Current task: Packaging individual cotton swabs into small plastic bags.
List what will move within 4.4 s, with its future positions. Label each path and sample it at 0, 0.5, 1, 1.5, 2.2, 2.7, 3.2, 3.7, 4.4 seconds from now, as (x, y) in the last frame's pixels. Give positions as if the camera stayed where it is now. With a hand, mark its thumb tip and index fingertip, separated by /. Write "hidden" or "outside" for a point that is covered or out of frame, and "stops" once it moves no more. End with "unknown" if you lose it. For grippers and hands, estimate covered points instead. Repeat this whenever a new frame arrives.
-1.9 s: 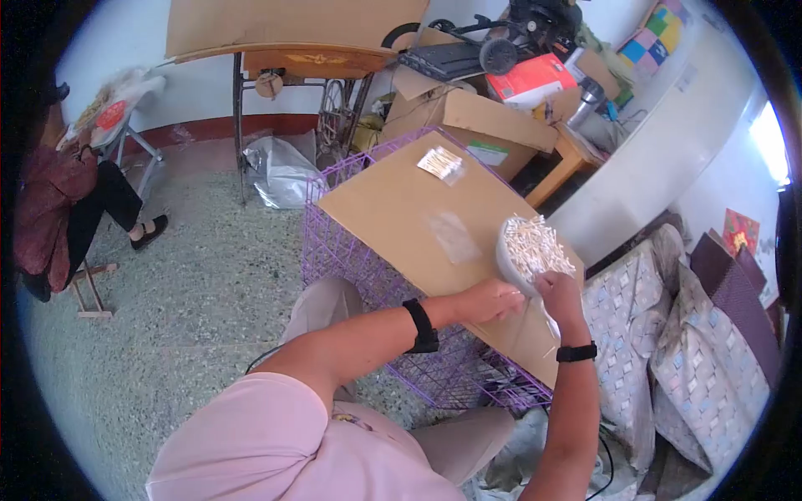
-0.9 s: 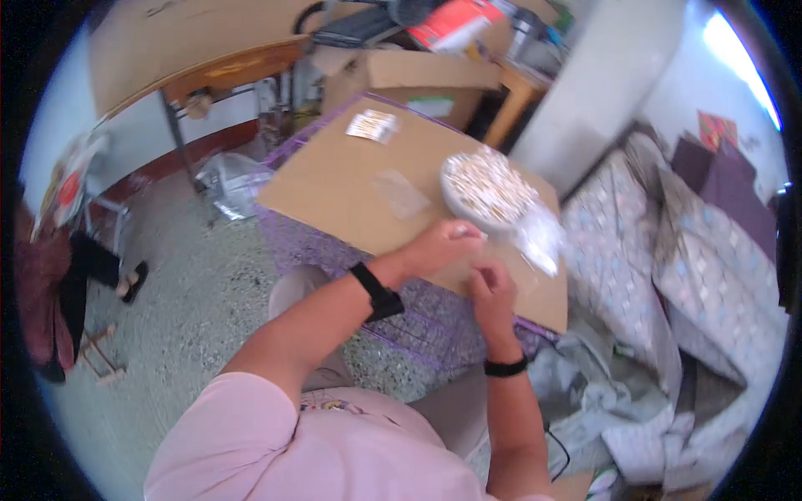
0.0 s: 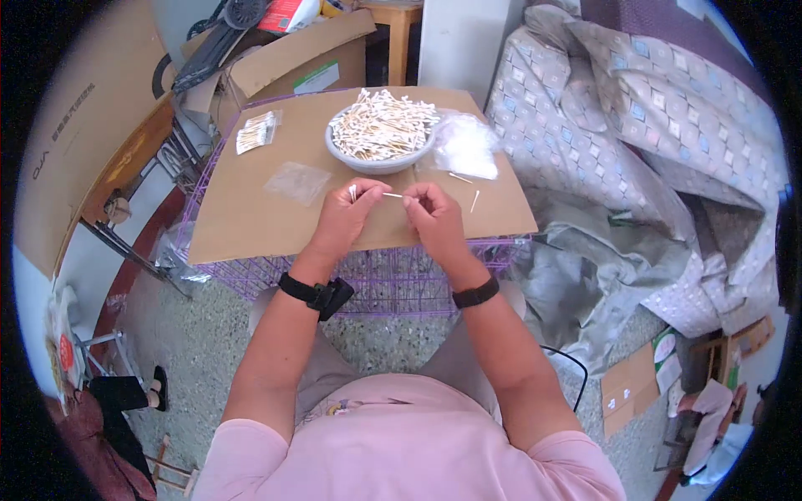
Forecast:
small bunch of cotton swabs: (352, 193) (372, 197) (356, 192) (380, 205) (385, 200) (383, 195) (367, 187) (386, 196) (405, 195)
wooden cotton swab: (392, 195) (405, 199) (390, 193) (409, 201) (410, 201) (417, 196) (400, 197) (413, 199) hidden
left hand: (380, 191)/(387, 193) (398, 207)/(398, 205) (384, 193)/(384, 192) (400, 210)/(396, 211) (401, 206)/(401, 209) (399, 198)/(405, 207) (383, 186)/(395, 192) (400, 199)/(402, 209) (419, 204)/(417, 219)
right hand: (404, 204)/(406, 203) (416, 196)/(417, 194) (404, 207)/(405, 201) (415, 196)/(415, 190) (418, 196)/(416, 191) (425, 191)/(427, 191) (407, 201)/(413, 202) (421, 193)/(423, 190) (420, 195)/(414, 189)

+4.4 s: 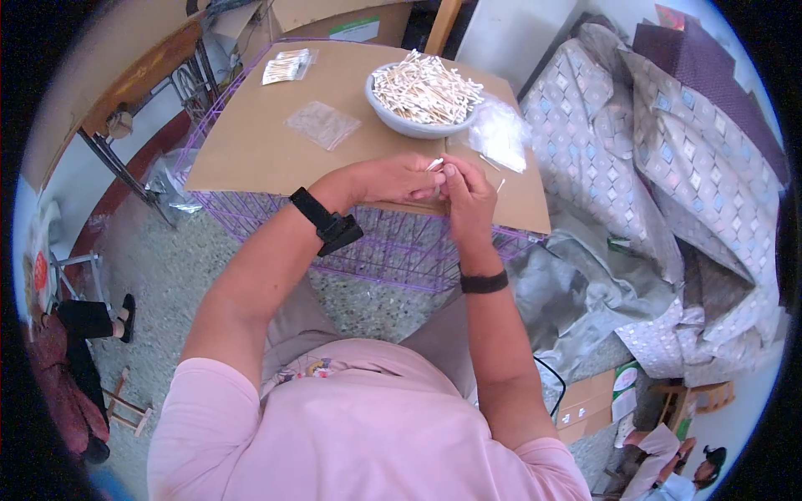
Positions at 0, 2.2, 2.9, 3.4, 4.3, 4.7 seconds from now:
small bunch of cotton swabs: (434, 165) (409, 152) (391, 151) (385, 146) (388, 150) (405, 161)
wooden cotton swab: hidden hidden (427, 162) (420, 163) (431, 164) (442, 171)
left hand: (446, 177)/(439, 191) (427, 154)/(440, 158) (424, 157)/(431, 157) (420, 152)/(421, 156) (420, 156)/(420, 157) (430, 177)/(426, 178)
right hand: (448, 169)/(443, 161) (432, 114)/(438, 115) (419, 177)/(428, 178) (425, 175)/(429, 176) (439, 170)/(440, 172) (446, 167)/(445, 170)

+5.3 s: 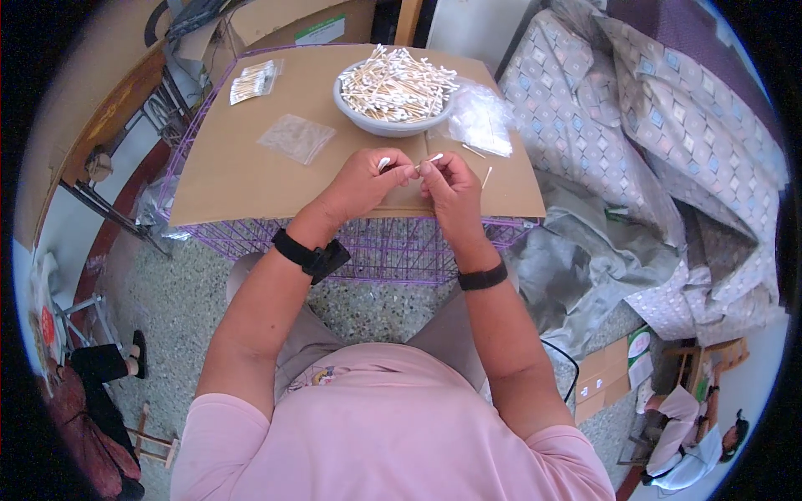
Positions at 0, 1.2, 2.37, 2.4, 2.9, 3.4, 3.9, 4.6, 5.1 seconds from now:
small bunch of cotton swabs: (382, 164) (386, 166) (372, 151) (370, 150) (377, 156) (390, 162) (395, 159) (396, 159) (374, 150)
wooden cotton swab: (424, 163) (425, 170) (414, 168) (412, 169) (394, 155) hidden hidden hidden hidden
wooden cotton swab: hidden hidden hidden hidden hidden hidden hidden (397, 86) (433, 141)
left hand: (410, 170)/(408, 178) (412, 179)/(409, 178) (399, 147)/(413, 167) (397, 144)/(412, 164) (407, 153)/(424, 148) (412, 177)/(415, 180) (412, 165)/(433, 168) (414, 168)/(435, 171) (405, 151)/(417, 161)
right hand: (425, 165)/(425, 165) (423, 168)/(427, 166) (431, 161)/(430, 163) (429, 163)/(428, 165) (406, 155)/(407, 146) (387, 162)/(375, 147) (377, 100)/(374, 94) (381, 92)/(383, 87) (434, 142)/(438, 139)

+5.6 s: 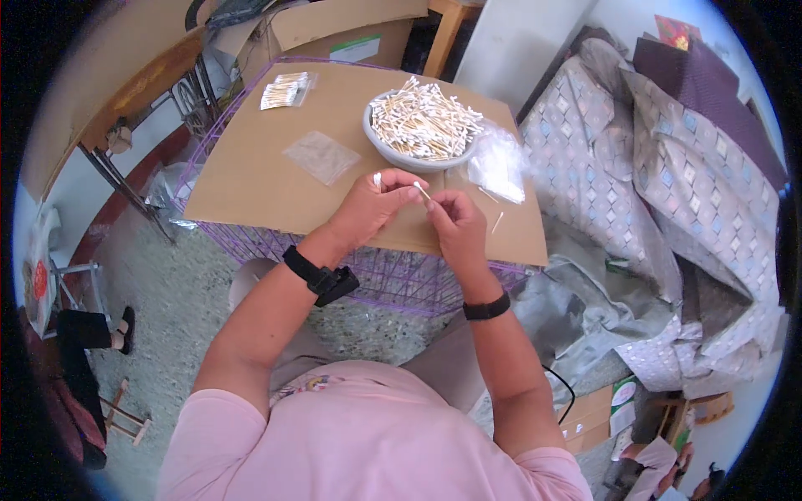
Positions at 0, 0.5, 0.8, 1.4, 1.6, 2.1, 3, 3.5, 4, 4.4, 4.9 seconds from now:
small bunch of cotton swabs: (377, 182) (377, 182) (372, 181) (375, 182) (370, 181) (376, 183) (394, 194) (377, 182) stops
wooden cotton swab: (426, 195) (424, 198) (421, 196) (427, 198) (423, 198) (428, 200) (442, 201) (423, 201) stops
left hand: (416, 192)/(422, 189) (415, 195)/(419, 190) (413, 191)/(416, 187) (414, 195)/(419, 189) (412, 194)/(417, 189) (415, 197)/(420, 191) (426, 211)/(427, 210) (416, 194)/(417, 194) (417, 196)/(419, 196) (414, 191)/(418, 190) (413, 189)/(417, 188)

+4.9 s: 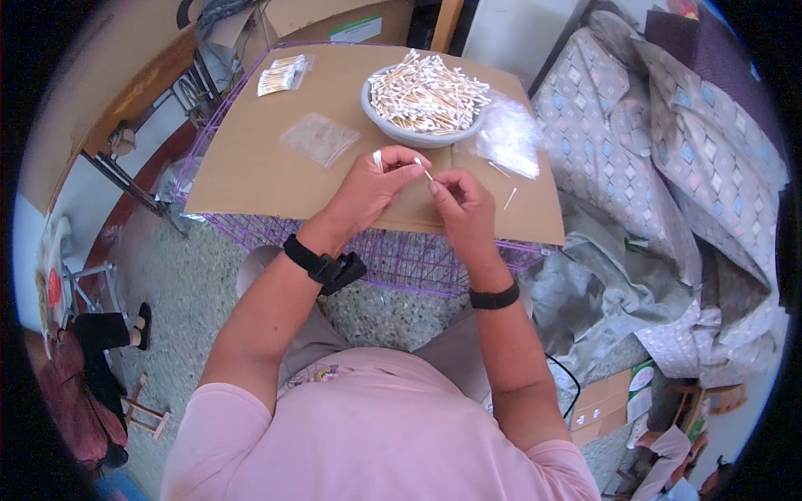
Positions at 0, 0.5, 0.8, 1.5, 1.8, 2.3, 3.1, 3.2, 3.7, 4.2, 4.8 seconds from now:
small bunch of cotton swabs: (377, 160) (387, 161) (408, 170) (384, 165) (401, 174) (400, 172) (377, 161) stops
wooden cotton swab: (429, 175) (440, 174) (453, 183) (435, 180) (449, 182) (448, 179) (425, 179) (425, 178) (424, 180) (436, 171) (439, 176)
left hand: (418, 166)/(423, 164) (424, 169)/(426, 168) (437, 186)/(437, 185) (428, 174)/(425, 174) (433, 185)/(431, 185) (434, 191)/(432, 192) (419, 168)/(422, 169) stops
right hand: (434, 187)/(435, 183) (447, 183)/(451, 179) (456, 181)/(459, 175) (437, 186)/(440, 184) (443, 183)/(446, 184) (442, 182)/(447, 184) (425, 191)/(427, 189) (424, 192)/(427, 189) (423, 193)/(430, 189) (446, 183)/(447, 180) (446, 184)/(449, 181)

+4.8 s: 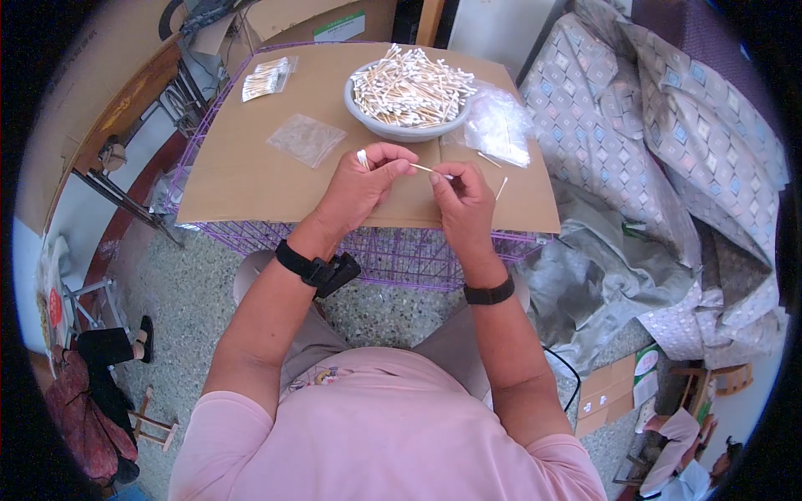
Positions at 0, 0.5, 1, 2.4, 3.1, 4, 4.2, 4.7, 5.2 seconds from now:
small bunch of cotton swabs: (362, 159) (373, 159) (382, 159) (381, 158) hidden (364, 154) (365, 154) (363, 158) (347, 153)
wooden cotton swab: (426, 169) (429, 162) (387, 156) hidden hidden hidden hidden hidden hidden
wooden cotton swab: hidden hidden hidden hidden hidden (419, 162) (417, 164) (415, 171) (416, 145)
left hand: (403, 162)/(408, 159) (406, 162)/(416, 157) (408, 155)/(429, 163) (405, 155)/(426, 157) unknown
right hand: (434, 177)/(436, 174) (444, 170)/(446, 167) (410, 183)/(412, 177) (430, 133)/(426, 116) (406, 103)/(408, 98) (432, 176)/(438, 174) (429, 178)/(435, 174) (426, 183)/(431, 178) (416, 189)/(428, 167)

